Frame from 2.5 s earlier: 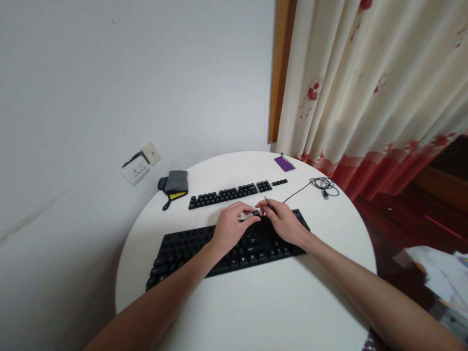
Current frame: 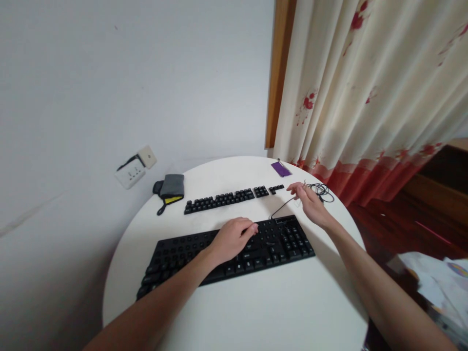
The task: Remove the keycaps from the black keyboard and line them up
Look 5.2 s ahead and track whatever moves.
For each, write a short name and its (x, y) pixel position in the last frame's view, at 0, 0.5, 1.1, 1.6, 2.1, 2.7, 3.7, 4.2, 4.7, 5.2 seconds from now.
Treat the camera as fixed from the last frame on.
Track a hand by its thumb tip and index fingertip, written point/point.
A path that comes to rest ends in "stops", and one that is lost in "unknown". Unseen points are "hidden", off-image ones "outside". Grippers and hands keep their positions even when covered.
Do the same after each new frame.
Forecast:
wire keycap puller: (304, 190) (291, 208) (287, 209) (289, 211) (292, 212) (285, 205) (272, 211) (272, 213) (270, 213) (287, 193)
black keycap: hidden hidden hidden hidden hidden (278, 224) (260, 228) (264, 235) (256, 218) (279, 195)
left hand: (257, 225)/(257, 236) (257, 226)/(257, 237) (258, 227)/(257, 237) (258, 227)/(258, 238) (259, 230)/(258, 239) (261, 231)/(261, 227) (260, 231)/(264, 228) (265, 237)/(268, 236) (257, 225)/(253, 219) (245, 211)/(251, 213)
right hand: (299, 186)/(288, 190) (282, 212)/(286, 216) (281, 209)/(287, 221) (281, 216)/(287, 225) (285, 222)/(291, 229) (276, 208)/(279, 222) (263, 212)/(265, 223) (264, 215)/(263, 225) (265, 218)/(258, 218) (279, 199)/(279, 196)

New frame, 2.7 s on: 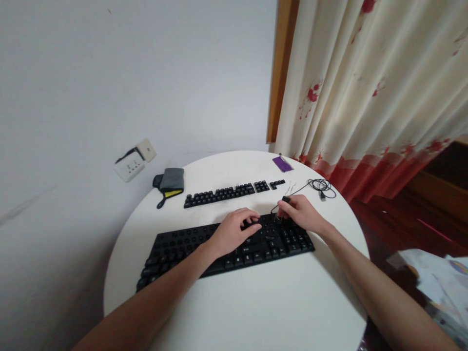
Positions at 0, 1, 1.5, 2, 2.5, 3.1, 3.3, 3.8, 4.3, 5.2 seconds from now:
wire keycap puller: (285, 200) (272, 206) (272, 208) (270, 208) (287, 188) (286, 183) (284, 183) (284, 183) (282, 183) (309, 203)
black keycap: (278, 219) (259, 223) (263, 229) (255, 213) (279, 190) (279, 187) stops
left hand: (260, 226)/(261, 221) (259, 225)/(264, 222) (265, 232)/(267, 231) (256, 220)/(253, 214) (245, 205)/(250, 208) (245, 207)/(251, 216) stops
right hand: (276, 203)/(279, 216) (263, 207)/(264, 218) (263, 210)/(262, 220) (265, 212)/(257, 213) (280, 194)/(279, 191) (281, 190)/(282, 188) (281, 189)/(281, 187) (280, 190)/(282, 188) (276, 190)/(281, 189) (299, 203)/(297, 208)

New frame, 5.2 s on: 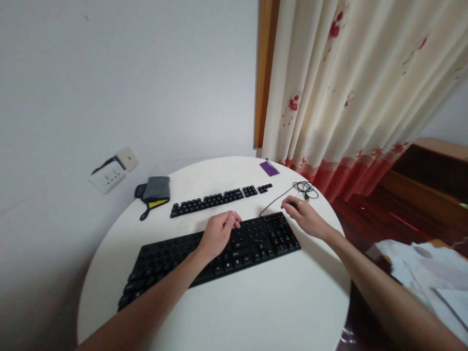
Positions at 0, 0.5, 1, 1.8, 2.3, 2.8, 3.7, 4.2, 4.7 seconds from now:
wire keycap puller: (294, 205) (287, 213) (286, 208) (252, 201) (255, 206) (263, 207) (281, 188) (277, 186) (275, 186)
black keycap: hidden hidden hidden (240, 216) (243, 221) (241, 218) (273, 191) (270, 190) (270, 190)
left hand: (236, 214)/(241, 223) (236, 213)/(240, 223) (238, 215)/(242, 226) (241, 221)/(240, 216) (243, 224)/(248, 218) (242, 221)/(243, 218) (236, 213)/(239, 218) stops
right hand: (285, 205)/(284, 210) (279, 220)/(285, 223) (278, 212)/(283, 222) (244, 202)/(245, 211) (248, 206)/(249, 218) (255, 204)/(250, 208) (276, 193)/(275, 191) stops

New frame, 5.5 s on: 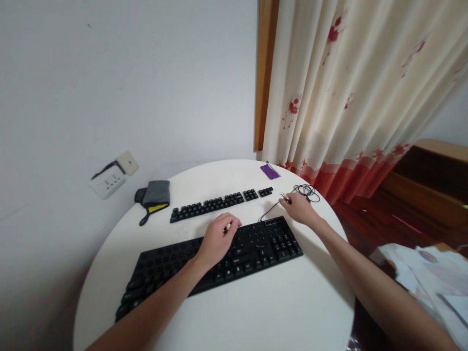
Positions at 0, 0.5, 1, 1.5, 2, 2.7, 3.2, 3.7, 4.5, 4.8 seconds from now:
wire keycap puller: (288, 200) (290, 229) (299, 217) (280, 191) (281, 190) (280, 191) (279, 191) (279, 192) (289, 183) (298, 177)
long black keycap: hidden hidden (294, 216) (277, 192) (276, 193) stops
left hand: (239, 221)/(241, 230) (239, 221)/(241, 230) (240, 221)/(241, 231) (242, 225)/(244, 234) (243, 228)/(246, 236) (243, 228)/(246, 236) (243, 228)/(246, 236) (244, 228)/(246, 236) (241, 225)/(243, 233) (205, 210)/(210, 208)
right hand: (281, 199)/(286, 207) (284, 229)/(293, 237) (292, 217)/(297, 225) (275, 194)/(281, 193) (279, 195)/(284, 193) (277, 196)/(281, 197) (276, 196)/(280, 197) (276, 197)/(280, 196) (283, 187)/(286, 186) (295, 181)/(291, 174)

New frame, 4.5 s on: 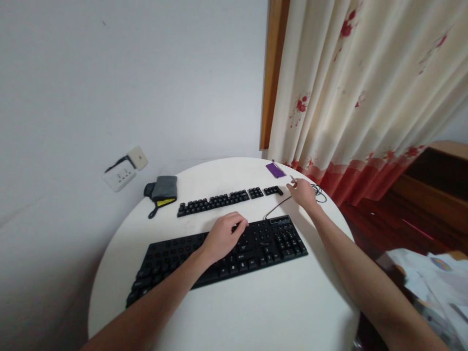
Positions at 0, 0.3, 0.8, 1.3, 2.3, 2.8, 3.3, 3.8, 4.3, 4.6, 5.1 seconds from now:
black keyboard: (221, 256) (221, 256) (232, 258) (249, 261) (278, 252) stops
wire keycap puller: (295, 182) (304, 176) (299, 179) (286, 187) (220, 240) (222, 238) (221, 238) (220, 238) (219, 242) stops
wide black keycap: hidden hidden hidden hidden (195, 279) (179, 222) (180, 222) stops
left hand: (246, 221)/(248, 230) (212, 205)/(216, 203) (143, 266)/(151, 256) (165, 290)/(170, 274) (203, 282)/(208, 280) (181, 224)/(181, 220) (184, 222)/(182, 220) (180, 227)/(174, 224) (181, 225)/(177, 223) (182, 224)/(177, 223) (176, 220)/(175, 225)
right hand: (288, 185)/(291, 184) (302, 180)/(297, 173) (295, 178)/(288, 176) (288, 182)/(279, 181) (217, 227)/(216, 239) (219, 225)/(218, 238) (218, 225)/(217, 238) (218, 225)/(217, 239) (216, 228)/(216, 241) (216, 228)/(215, 242) (210, 244)/(210, 248)

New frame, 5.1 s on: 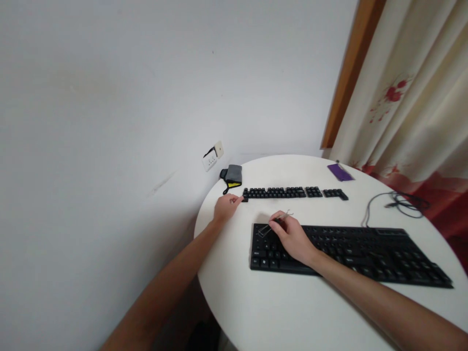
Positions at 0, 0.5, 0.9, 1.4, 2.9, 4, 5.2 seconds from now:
wire keycap puller: (276, 222) (274, 228) (267, 236) (275, 221) (300, 204) stops
black keycap: hidden hidden hidden (268, 242) (254, 200) (249, 199) (249, 199)
left hand: (241, 198)/(239, 201) (237, 195)/(239, 201) (237, 195)/(239, 202) (238, 194)/(241, 202) (257, 203)/(256, 200) (250, 202)/(249, 190) (246, 203)/(243, 183)
right hand: (271, 221)/(270, 225) (269, 227)/(268, 233) (262, 239)/(262, 244) (269, 219)/(269, 232) (294, 201)/(290, 209) (292, 202)/(289, 212) (290, 203)/(288, 214)

